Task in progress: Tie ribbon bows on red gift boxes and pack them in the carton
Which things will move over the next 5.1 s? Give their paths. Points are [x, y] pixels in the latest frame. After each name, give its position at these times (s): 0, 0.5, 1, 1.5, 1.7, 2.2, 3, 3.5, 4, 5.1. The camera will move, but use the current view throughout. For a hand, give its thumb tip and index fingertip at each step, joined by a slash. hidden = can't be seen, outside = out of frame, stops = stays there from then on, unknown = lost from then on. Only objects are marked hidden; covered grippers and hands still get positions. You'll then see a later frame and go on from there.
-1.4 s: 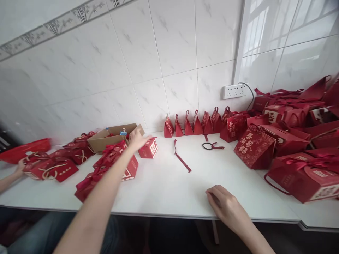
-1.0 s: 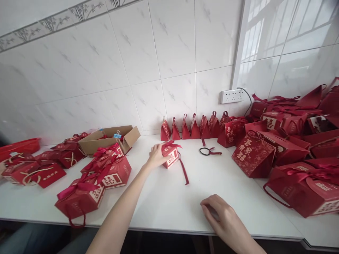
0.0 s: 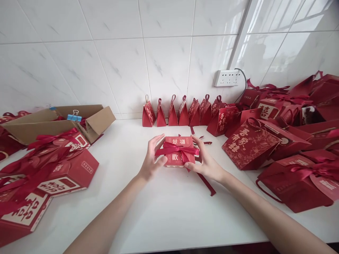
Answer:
red hexagonal gift box with ribbon: [179, 152] [180, 150] [177, 153] [176, 154] [176, 154] [175, 158] [176, 168] [176, 168] [177, 169] [180, 154]
left hand: [167, 156]/[162, 137] [167, 153]/[164, 164] [168, 189]/[159, 195] [167, 174]/[156, 170] [167, 166]/[160, 169] [161, 149]/[153, 160] [166, 149]/[154, 160] [176, 157]/[165, 145] [171, 151]/[169, 145] [175, 161]/[173, 163]
right hand: [184, 163]/[189, 136] [183, 160]/[191, 134] [186, 165]/[185, 138] [188, 167]/[191, 161] [188, 164]/[188, 164] [190, 151]/[196, 162] [190, 149]/[195, 159] [185, 155]/[188, 157] [186, 161]/[185, 147] [183, 166]/[197, 135]

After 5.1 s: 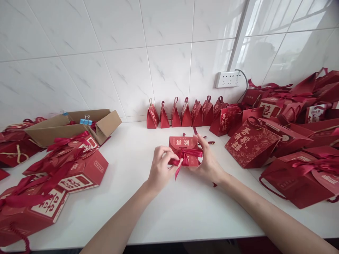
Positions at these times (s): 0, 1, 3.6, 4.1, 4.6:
red hexagonal gift box with ribbon: [82, 172] [82, 172] [82, 172] [54, 186] [136, 177]
left hand: [179, 159]/[177, 160] [177, 153]/[169, 149] [180, 169]/[185, 167] [101, 161]/[83, 151] [139, 170]/[130, 157]

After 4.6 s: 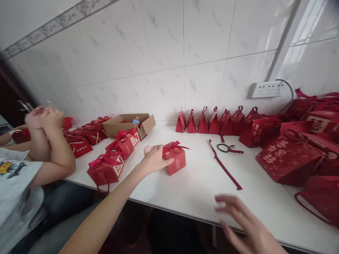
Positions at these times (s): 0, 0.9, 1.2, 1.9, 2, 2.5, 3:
red hexagonal gift box with ribbon: [174, 158] [209, 145] [212, 144] [210, 149] [209, 148] stops
left hand: [172, 158]/[165, 148] [195, 147]/[191, 154] [198, 150]/[196, 158] [199, 148]/[196, 148] [200, 147]/[198, 149] [200, 148]/[200, 151] [207, 157]/[205, 160]

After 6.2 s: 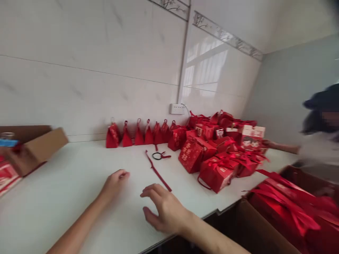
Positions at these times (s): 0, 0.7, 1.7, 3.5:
red hexagonal gift box with ribbon and cord handle: outside outside outside [138, 168]
right hand: [145, 212]/[138, 196] [133, 180]/[131, 183] [133, 188]/[131, 189] unknown

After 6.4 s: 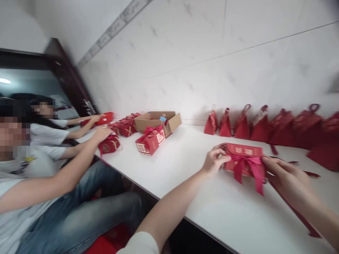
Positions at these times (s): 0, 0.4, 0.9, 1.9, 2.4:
left hand: [234, 157]/[225, 160] [234, 153]/[225, 159] [231, 151]/[222, 158] [249, 170]/[240, 176] [223, 150]/[219, 155]
right hand: [264, 158]/[261, 162] [263, 157]/[265, 164] [267, 153]/[268, 163] [240, 175]/[256, 145] [241, 175]/[256, 145]

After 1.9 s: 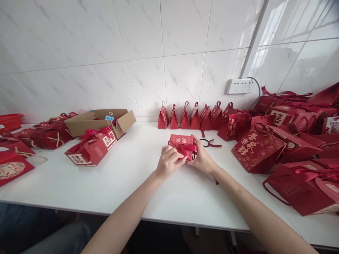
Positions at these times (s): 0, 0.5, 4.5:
left hand: [186, 155]/[182, 162] [169, 143]/[167, 148] unknown

